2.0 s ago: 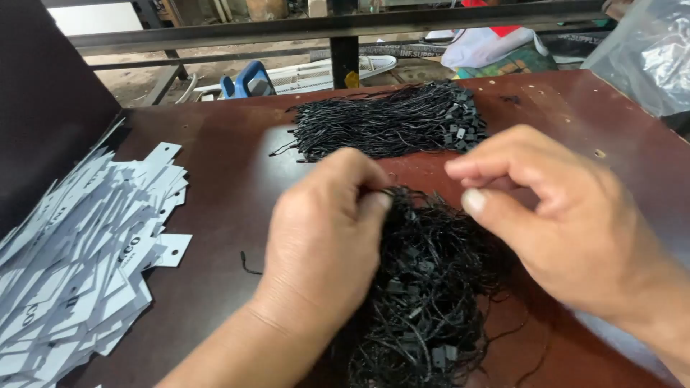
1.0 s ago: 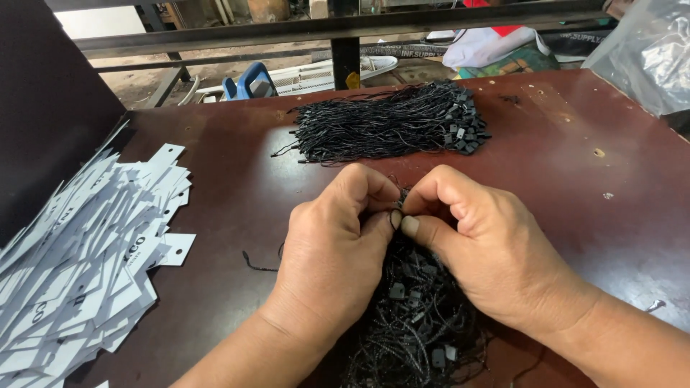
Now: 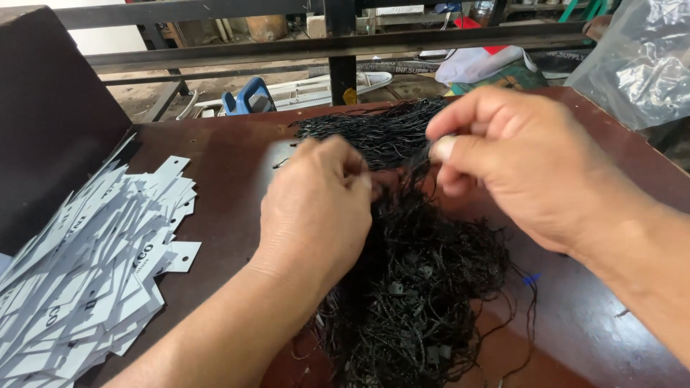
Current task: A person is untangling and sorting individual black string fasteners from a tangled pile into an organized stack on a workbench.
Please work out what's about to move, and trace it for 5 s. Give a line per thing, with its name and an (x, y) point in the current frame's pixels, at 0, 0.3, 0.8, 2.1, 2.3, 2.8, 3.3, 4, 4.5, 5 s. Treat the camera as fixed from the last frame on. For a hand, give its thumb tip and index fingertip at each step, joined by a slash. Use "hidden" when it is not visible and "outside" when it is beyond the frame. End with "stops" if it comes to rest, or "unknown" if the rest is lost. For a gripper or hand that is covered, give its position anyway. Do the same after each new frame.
black string fastener: (415, 178) (421, 183) (444, 172) (387, 107) (383, 110) (384, 115) (386, 114) hidden hidden hidden
left hand: (363, 179)/(361, 182) (425, 198)/(433, 169) (432, 190)/(397, 102) (299, 117)/(296, 138) (301, 128)/(298, 134) (307, 128)/(309, 137) (297, 130)/(309, 135) (359, 212)/(361, 207) stops
right hand: (436, 148)/(431, 137) (434, 157)/(425, 161) (478, 124)/(475, 123) (474, 107)/(478, 96) (462, 97)/(468, 93) (456, 102)/(461, 98) (469, 101)/(466, 96) (434, 185)/(422, 192) (457, 184)/(453, 181) (459, 186)/(448, 185)

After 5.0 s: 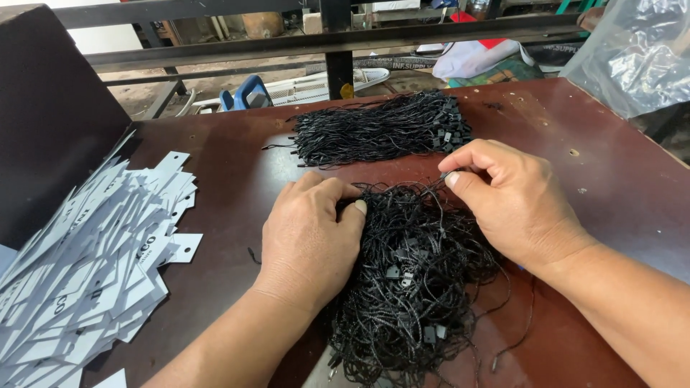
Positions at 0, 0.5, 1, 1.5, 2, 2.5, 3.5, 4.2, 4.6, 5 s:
black string fastener: (431, 188) (436, 185) (437, 186) (439, 183) (434, 174) (442, 129) (398, 164) (386, 100) (381, 104) (381, 105)
left hand: (358, 202)/(360, 200) (359, 203)/(361, 201) (358, 201)/(362, 202) (357, 196)/(359, 188) (431, 176)/(438, 139) (395, 110)/(391, 145) (313, 166)/(302, 187) (309, 114)/(302, 122) (304, 115)/(302, 124) (305, 121)/(304, 127)
right hand: (456, 176)/(445, 176) (464, 170)/(452, 171) (461, 175)/(449, 167) (459, 166)/(462, 169) (434, 143)/(430, 127) (498, 137)/(497, 135) (492, 165)/(490, 173) (463, 85)/(468, 86) (456, 91)/(460, 94) (455, 91)/(457, 94)

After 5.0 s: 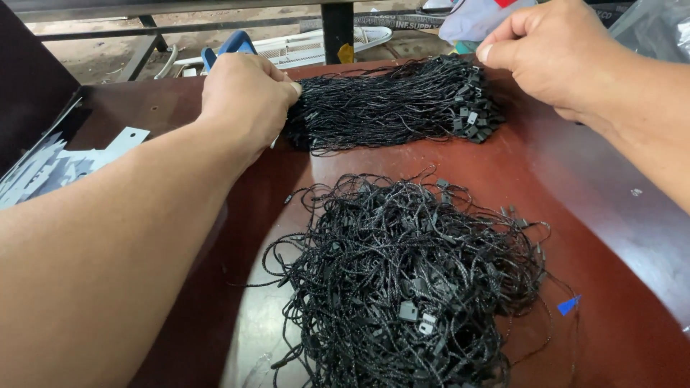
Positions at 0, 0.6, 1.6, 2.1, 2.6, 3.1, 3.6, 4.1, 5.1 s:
black string fastener: hidden hidden (466, 185) (491, 169) (415, 140) (401, 68) (394, 74) hidden hidden
left hand: (292, 90)/(291, 98) (358, 169)/(365, 142) (392, 161)/(394, 158) (513, 173)/(468, 73) (304, 135)/(304, 172) (289, 80)/(290, 96) (299, 89)/(306, 95) (296, 106)/(286, 78) (428, 165)/(394, 90)
right hand: (482, 56)/(484, 59) (450, 188)/(435, 173) (501, 163)/(490, 158) (490, 103)/(496, 93) (524, 138)/(525, 133) (507, 59)/(513, 63) (482, 57)/(486, 58) (514, 98)/(504, 87) (514, 135)/(504, 131)

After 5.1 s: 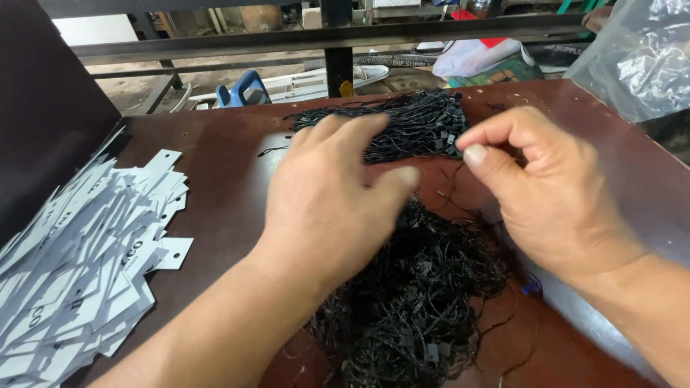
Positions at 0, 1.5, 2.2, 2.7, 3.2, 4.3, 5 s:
black string fastener: (448, 183) (390, 103) (386, 94) (382, 102) hidden hidden hidden
left hand: (407, 170)/(382, 117) (303, 112)/(297, 127) (310, 99)/(305, 105) (307, 113)/(307, 118) (222, 79)/(255, 92) (322, 181)/(322, 182) (311, 183)/(321, 185)
right hand: (473, 149)/(466, 147) (474, 87)/(476, 91) (463, 84)/(460, 82) (452, 92)/(456, 87) (488, 105)/(481, 100) (429, 159)/(416, 157) (374, 189)/(377, 191)

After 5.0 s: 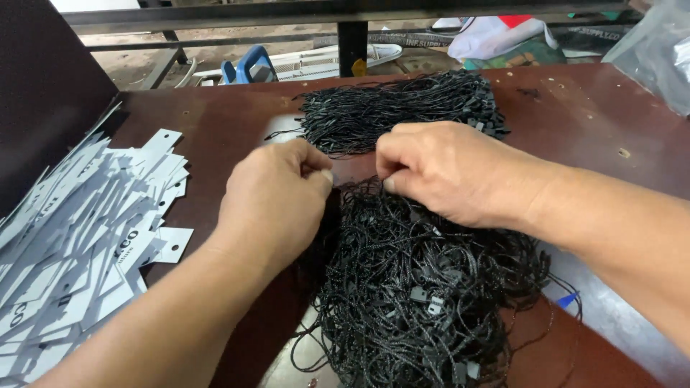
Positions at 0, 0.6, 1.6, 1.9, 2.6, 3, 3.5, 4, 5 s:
black string fastener: hidden (434, 200) (383, 168) (439, 121) (457, 172) (429, 162) (411, 126) (406, 93) hidden
left hand: (319, 175)/(330, 177) (360, 177)/(364, 186) (363, 176)/(320, 108) (439, 153)/(431, 192) (399, 176)/(383, 199) (326, 173)/(318, 195) (307, 140)/(310, 143) (317, 104)/(318, 114) (289, 143)/(311, 123)
right hand: (389, 184)/(392, 186) (479, 205)/(459, 218) (397, 130)/(410, 143) (499, 52)/(512, 46) (522, 152)/(506, 150) (535, 153)/(524, 147) (523, 114)/(517, 117) (488, 83)/(492, 79) (521, 166)/(508, 151)

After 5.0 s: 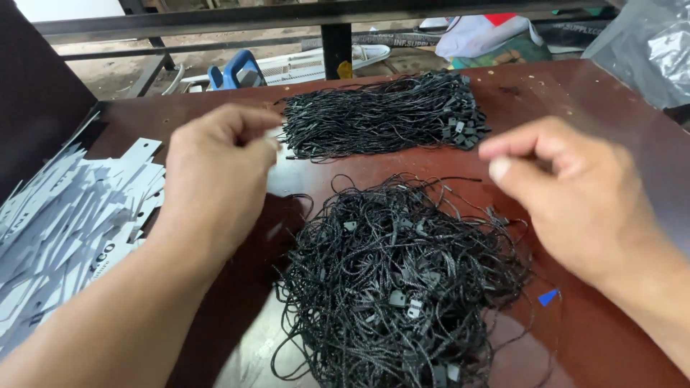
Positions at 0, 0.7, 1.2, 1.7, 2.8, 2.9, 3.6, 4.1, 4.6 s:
tangled pile of black string fasteners: (401, 285) (400, 292) (402, 295) (403, 295) (400, 295) (402, 296) (406, 306) (399, 303) (396, 311)
left hand: (267, 151)/(288, 130) (299, 210)/(313, 204) (308, 205)/(315, 203) (321, 214)/(322, 221) (304, 224)/(320, 223) (302, 228)/(322, 222) (465, 235)/(452, 195) (434, 217)/(421, 226) (433, 223)/(429, 223)
right hand: (501, 166)/(488, 152) (418, 176)/(398, 172) (471, 162)/(456, 148) (481, 215)/(464, 202) (440, 190)/(438, 188) (468, 195)/(447, 183) (480, 211)/(467, 201) (482, 211)/(463, 201) (460, 229)/(462, 231)

